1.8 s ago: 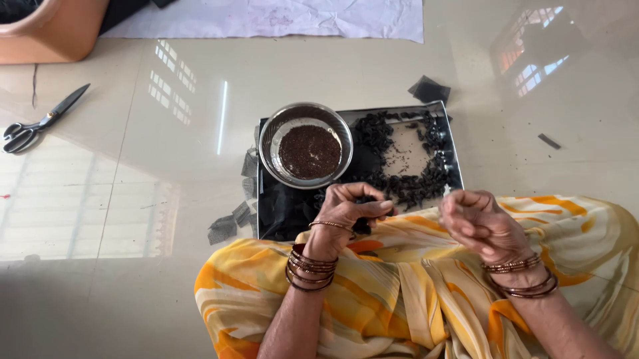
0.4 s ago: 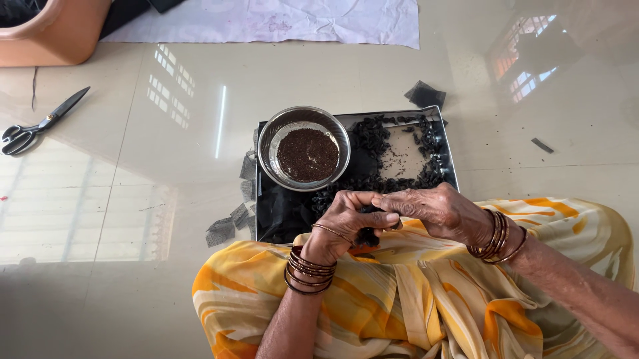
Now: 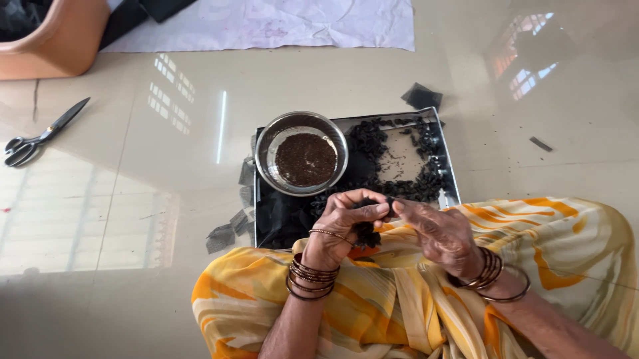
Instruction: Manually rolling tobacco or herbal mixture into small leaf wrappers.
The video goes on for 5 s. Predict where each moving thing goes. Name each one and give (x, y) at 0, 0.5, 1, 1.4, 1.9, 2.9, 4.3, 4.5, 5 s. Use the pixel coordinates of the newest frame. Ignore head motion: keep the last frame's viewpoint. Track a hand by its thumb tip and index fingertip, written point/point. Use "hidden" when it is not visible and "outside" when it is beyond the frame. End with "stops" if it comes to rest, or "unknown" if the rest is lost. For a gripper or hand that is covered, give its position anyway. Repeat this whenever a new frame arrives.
strand of tied black wrappers: (366, 223) (369, 226) (345, 213) (350, 221) (346, 216) (356, 224) (343, 231) (343, 224) (342, 220)
left hand: (382, 206)/(385, 201) (385, 211)/(385, 207) (353, 195)/(352, 195) (366, 205)/(363, 202) (363, 199)/(359, 197) (378, 209)/(372, 201) (364, 219)/(360, 213) (365, 211)/(363, 211) (365, 207)/(361, 202)
right hand: (419, 224)/(398, 207) (419, 228)/(399, 208) (523, 178)/(516, 168) (420, 220)/(399, 182) (423, 171)/(408, 180) (413, 216)/(375, 196) (490, 179)/(483, 169) (488, 153)/(484, 143) (395, 184)/(386, 177)

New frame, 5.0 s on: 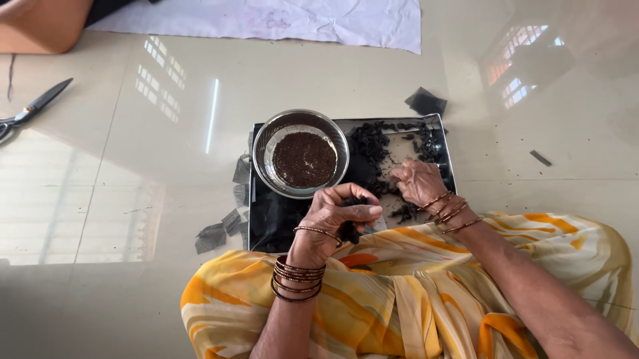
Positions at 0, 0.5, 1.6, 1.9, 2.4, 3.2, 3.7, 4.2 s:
strand of tied black wrappers: (350, 221) (346, 221) (343, 220) (344, 222) (358, 214) (354, 209) stops
small rolled black wrapper: hidden hidden hidden (401, 162) (389, 189) (378, 191) (384, 199) hidden
left hand: (376, 209)/(371, 204) (370, 200)/(365, 200) (368, 203)/(359, 204) (368, 202)/(359, 201) (380, 201)/(380, 195) (376, 194)/(370, 195) (381, 202)/(379, 202) (377, 201)/(374, 199)
right hand: (398, 185)/(389, 177) (401, 169)/(397, 165) (402, 161)/(406, 160) (400, 165)/(405, 162) (404, 193)/(397, 188) (385, 201)/(386, 193) (397, 203)/(390, 202) (384, 207)/(382, 202)

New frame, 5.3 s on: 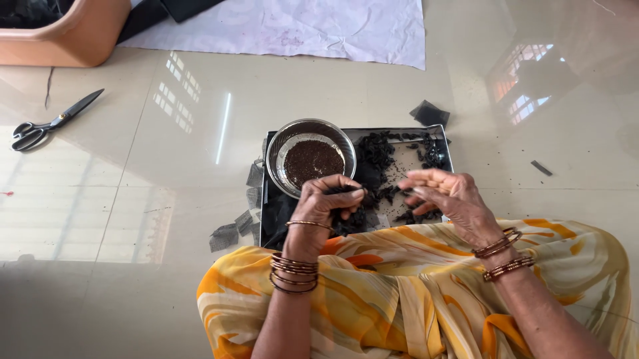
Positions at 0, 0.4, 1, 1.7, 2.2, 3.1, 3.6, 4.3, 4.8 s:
strand of tied black wrappers: (342, 203) (321, 199) (283, 188) (373, 244) (358, 237) (359, 221) (362, 218) (367, 238) (368, 230)
left hand: (361, 193)/(360, 192) (340, 190)/(339, 189) (298, 174)/(298, 171) (396, 241)/(395, 238) (384, 224)/(380, 225) (379, 208)/(376, 211) (377, 208)/(377, 209) (393, 230)/(393, 227) (390, 222)/(389, 218)
right hand: (416, 191)/(404, 182) (393, 201)/(383, 209) (387, 229)/(365, 227) (545, 233)/(535, 236) (594, 199)/(586, 197) (421, 210)/(407, 216) (417, 201)/(405, 210) (435, 202)/(425, 212) (419, 224)/(403, 192)

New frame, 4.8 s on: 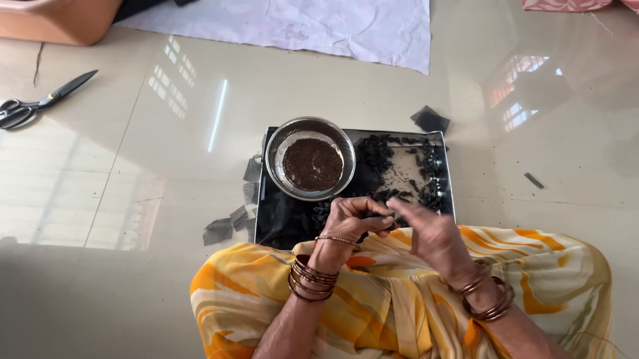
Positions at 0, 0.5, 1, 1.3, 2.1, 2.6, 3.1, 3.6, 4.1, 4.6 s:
strand of tied black wrappers: (364, 226) (364, 237) (367, 227) (362, 221) (350, 219) (345, 210) (361, 221) (359, 220) (362, 229) (359, 223)
left hand: (387, 220)/(386, 215) (392, 232)/(388, 221) (383, 212)/(387, 207) (375, 207)/(376, 201) (371, 206)/(371, 205) (365, 195)/(365, 193) (383, 212)/(381, 210) (380, 208)/(379, 206) (387, 220)/(388, 213) (377, 206)/(378, 205)
right hand: (414, 223)/(401, 191) (420, 244)/(388, 213) (423, 247)/(400, 219) (450, 185)/(446, 168) (529, 187)/(533, 178) (413, 216)/(402, 220) (405, 198)/(395, 204) (431, 190)/(422, 163) (417, 226)/(381, 200) (416, 213)/(409, 190)

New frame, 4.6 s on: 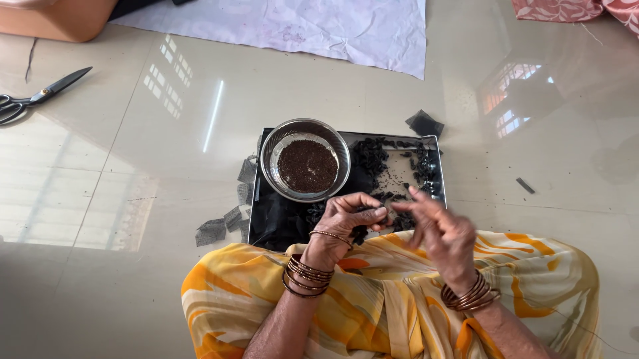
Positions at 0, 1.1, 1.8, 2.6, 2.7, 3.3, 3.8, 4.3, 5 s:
strand of tied black wrappers: (361, 225) (354, 232) (350, 226) (357, 220) (355, 222) (350, 219) (351, 215) (352, 214) (363, 233)
small rolled black wrapper: hidden hidden (409, 177) (384, 210) (381, 212) hidden hidden hidden hidden
left hand: (379, 209)/(381, 208) (378, 221)/(376, 223) (376, 217)/(370, 215) (380, 210)/(374, 209) (379, 210)/(374, 210) (373, 212)/(367, 212) (371, 206)/(365, 206) (370, 202)/(365, 202) (386, 227)/(382, 223)
right hand: (418, 216)/(411, 194) (491, 189)/(485, 177) (418, 174)/(414, 172) (386, 222)/(386, 211) (388, 219)/(389, 213) (395, 230)/(387, 235) (410, 196)/(397, 200) (405, 186)/(394, 191) (422, 216)/(413, 221)

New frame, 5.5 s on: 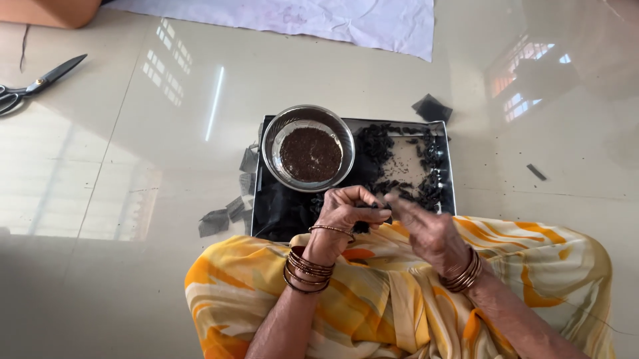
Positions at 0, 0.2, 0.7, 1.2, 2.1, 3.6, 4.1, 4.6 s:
strand of tied black wrappers: (362, 218) (368, 222) (369, 226) (362, 210) (351, 214) (369, 230) stops
left hand: (384, 214)/(376, 209) (389, 216)/(385, 212) (390, 221)/(387, 216) (373, 199)/(373, 195) (369, 200)/(368, 198) (391, 226)/(390, 220) (387, 212)/(387, 208) (386, 221)/(384, 217)
right hand: (409, 220)/(396, 193) (417, 229)/(393, 199) (419, 234)/(396, 209) (446, 198)/(442, 180) (529, 184)/(514, 180) (421, 235)/(389, 209) (419, 217)/(416, 195) (468, 206)/(461, 214)

